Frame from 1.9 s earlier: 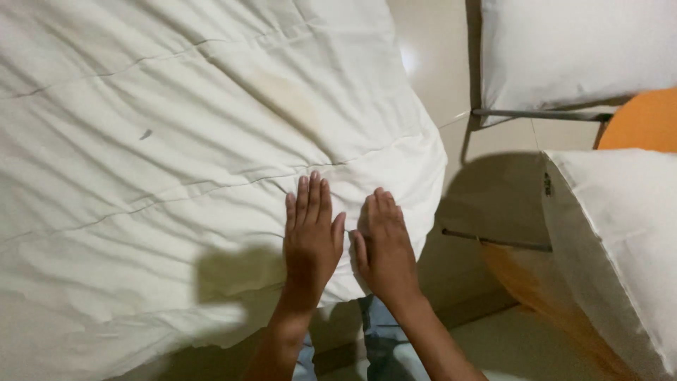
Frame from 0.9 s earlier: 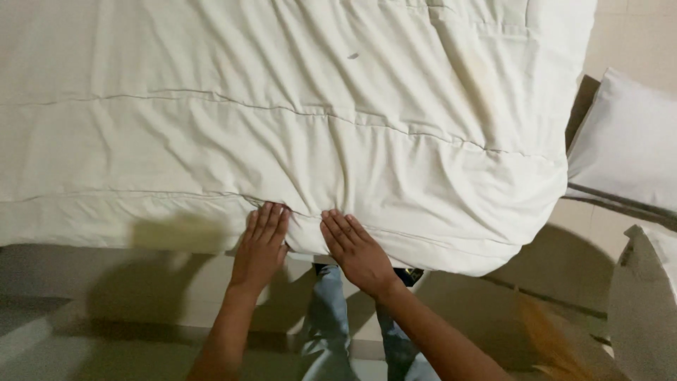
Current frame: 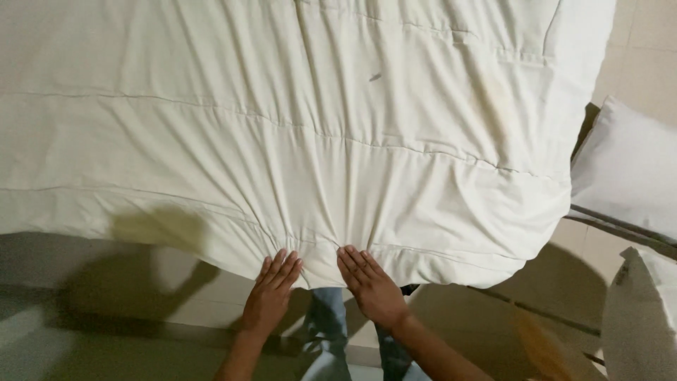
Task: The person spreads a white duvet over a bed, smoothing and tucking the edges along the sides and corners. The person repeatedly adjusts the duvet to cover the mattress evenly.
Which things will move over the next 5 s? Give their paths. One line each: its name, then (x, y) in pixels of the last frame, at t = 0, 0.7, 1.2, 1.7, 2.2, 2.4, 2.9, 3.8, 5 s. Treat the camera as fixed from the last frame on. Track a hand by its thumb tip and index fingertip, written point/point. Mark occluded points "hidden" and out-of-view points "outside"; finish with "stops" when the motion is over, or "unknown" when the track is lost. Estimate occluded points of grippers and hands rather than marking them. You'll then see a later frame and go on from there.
white duvet: (286, 127) outside stops
left hand: (289, 288)/(300, 260) (363, 247)/(356, 218) (389, 206)/(387, 170) (440, 144)/(430, 93) (507, 110)/(473, 63) (534, 113)/(491, 67) (476, 155)/(417, 126) (526, 193)/(462, 211) (620, 125)/(554, 171)
right hand: (354, 288)/(339, 258) (428, 268)/(426, 229) (506, 255)/(520, 207) (619, 160)/(634, 97) outside outside (615, 68)/(576, 5) (575, 86)/(506, 69) (611, 38)/(546, 46)

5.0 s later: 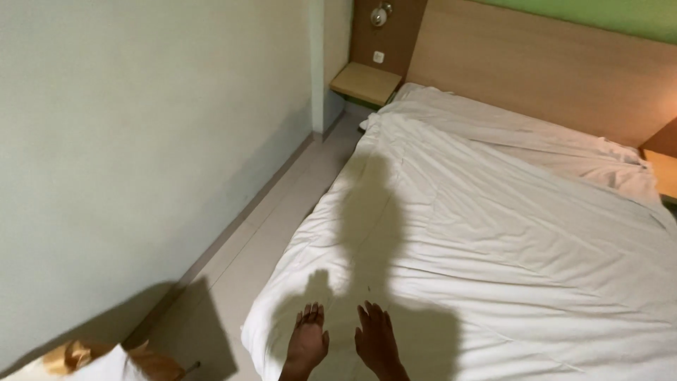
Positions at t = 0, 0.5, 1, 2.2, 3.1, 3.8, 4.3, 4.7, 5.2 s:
white duvet: (455, 265) (455, 265) (455, 265) (455, 265) (396, 304) (413, 323) (417, 337) (418, 329) (428, 336)
left hand: (326, 333)/(318, 305) (328, 367)/(317, 337) (326, 379)/(318, 348) outside/(337, 365) (349, 350)/(340, 330) outside/(351, 364) outside outside outside
right hand: (358, 329)/(362, 305) (370, 360)/(372, 338) (379, 370)/(383, 344) (381, 380)/(380, 360) (362, 340)/(365, 320) (371, 376)/(375, 353) outside outside outside

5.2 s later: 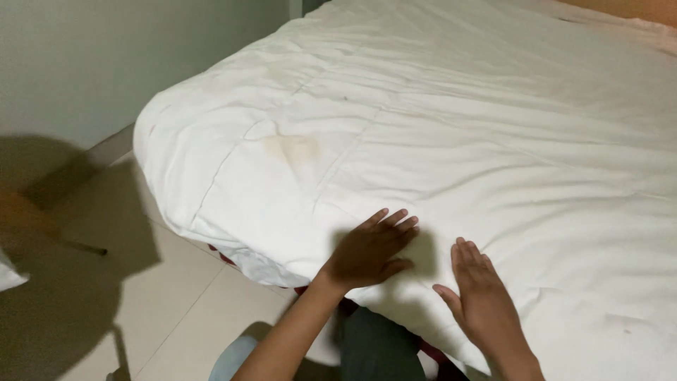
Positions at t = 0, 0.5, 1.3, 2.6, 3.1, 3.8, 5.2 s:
white duvet: (434, 153) (440, 151) (448, 133) (440, 141) (463, 155) (462, 156) (449, 154)
left hand: (412, 268)/(414, 231) (423, 205)/(431, 179) (454, 130)/(458, 112) (412, 162)/(412, 139) (375, 210)/(381, 188) (384, 224)/(384, 199) (386, 216)/(385, 202)
right hand: (435, 284)/(458, 244) (457, 217)/(464, 190) (489, 139)/(495, 125) (465, 171)/(480, 155) (420, 216)/(426, 192) (403, 237)/(411, 213) (410, 230)/(416, 212)

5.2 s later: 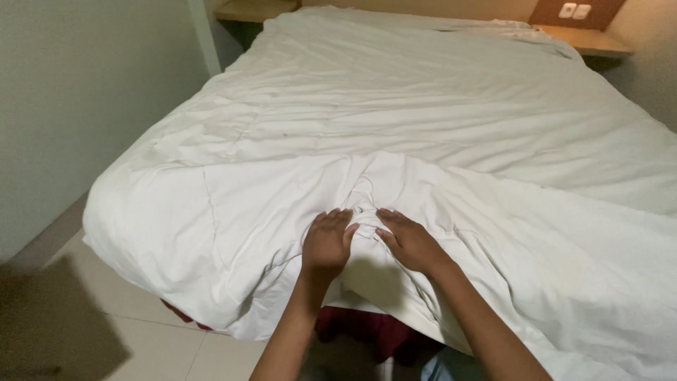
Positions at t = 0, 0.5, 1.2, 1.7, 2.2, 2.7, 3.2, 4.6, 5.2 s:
white duvet: (391, 159) (402, 166) (442, 176) (418, 172) (431, 173) (448, 180) (439, 183) (490, 195) (475, 191)
left hand: (355, 227)/(351, 215) (353, 221)/(349, 211) (347, 225)/(346, 215) (352, 226)/(345, 214) (346, 232)/(340, 216) (358, 270)/(336, 233) (352, 264)/(337, 234) (388, 291)/(369, 258) (379, 266)/(364, 242)
right hand: (380, 233)/(380, 216) (377, 230)/(377, 212) (371, 238)/(372, 217) (374, 234)/(372, 217) (371, 240)/(371, 218) (363, 281)/(360, 242) (358, 272)/(357, 240) (428, 272)/(429, 235) (448, 261)/(446, 234)

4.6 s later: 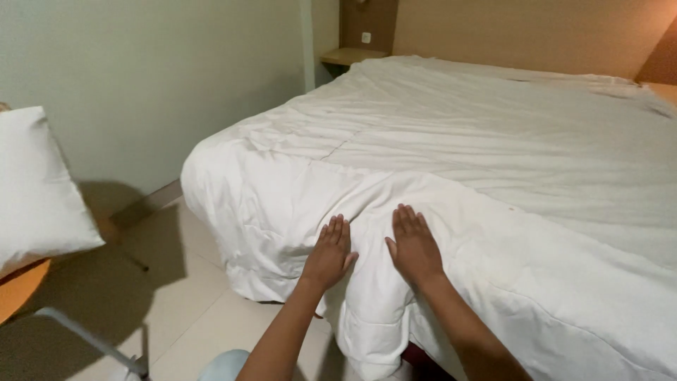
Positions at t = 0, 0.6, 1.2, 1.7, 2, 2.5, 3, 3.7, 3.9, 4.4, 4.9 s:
white duvet: (455, 190) (455, 193) (458, 202) (459, 208) (459, 207) (464, 204) (461, 209) (466, 201) (462, 194) (437, 183) (405, 170)
left hand: (355, 253)/(345, 222) (360, 239)/(354, 218) (350, 272)/(344, 250) (345, 299)/(342, 275) (369, 286)/(353, 251) (515, 320)/(524, 283) (542, 315)/(558, 288) (477, 266)/(462, 228) (418, 243)/(401, 214) (404, 247)/(399, 227) (336, 209)/(326, 190)
right hand: (384, 239)/(393, 211) (413, 243)/(420, 224) (404, 275)/(411, 248) (400, 305)/(409, 278) (404, 298)/(418, 265) (556, 297)/(588, 272) (587, 331)/(599, 297) (528, 298)/(555, 266) (463, 271)/(485, 238) (425, 252)/(430, 231) (379, 229)/(388, 206)

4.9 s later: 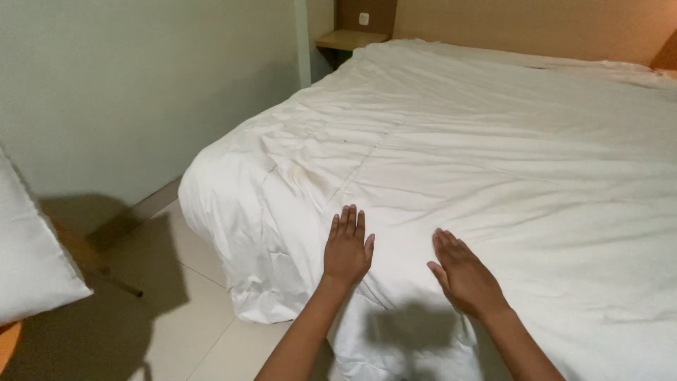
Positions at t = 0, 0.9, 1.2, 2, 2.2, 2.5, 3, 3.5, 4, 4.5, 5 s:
white duvet: (460, 190) (431, 178) (431, 181) (402, 165) (393, 163) (387, 162) (378, 160) (372, 157) (374, 153) (447, 186) (487, 215)
left hand: (373, 236)/(359, 212) (366, 254)/(365, 229) (364, 254)/(362, 230) (264, 189)/(234, 180) (259, 194)/(238, 184) (247, 194)/(236, 184) (221, 199)/(209, 187) (215, 189)/(196, 189) (212, 192)/(196, 189) (333, 214)/(325, 198) (470, 276)/(461, 249)
right hand: (432, 262)/(438, 233) (389, 253)/(391, 232) (389, 253)/(391, 232) (287, 228)/(297, 197) (282, 223)/(289, 198) (279, 220)/(282, 199) (256, 229)/(259, 204) (249, 211)/(250, 189) (244, 212)/(245, 191) (358, 233)/(367, 209) (492, 285)/(509, 261)

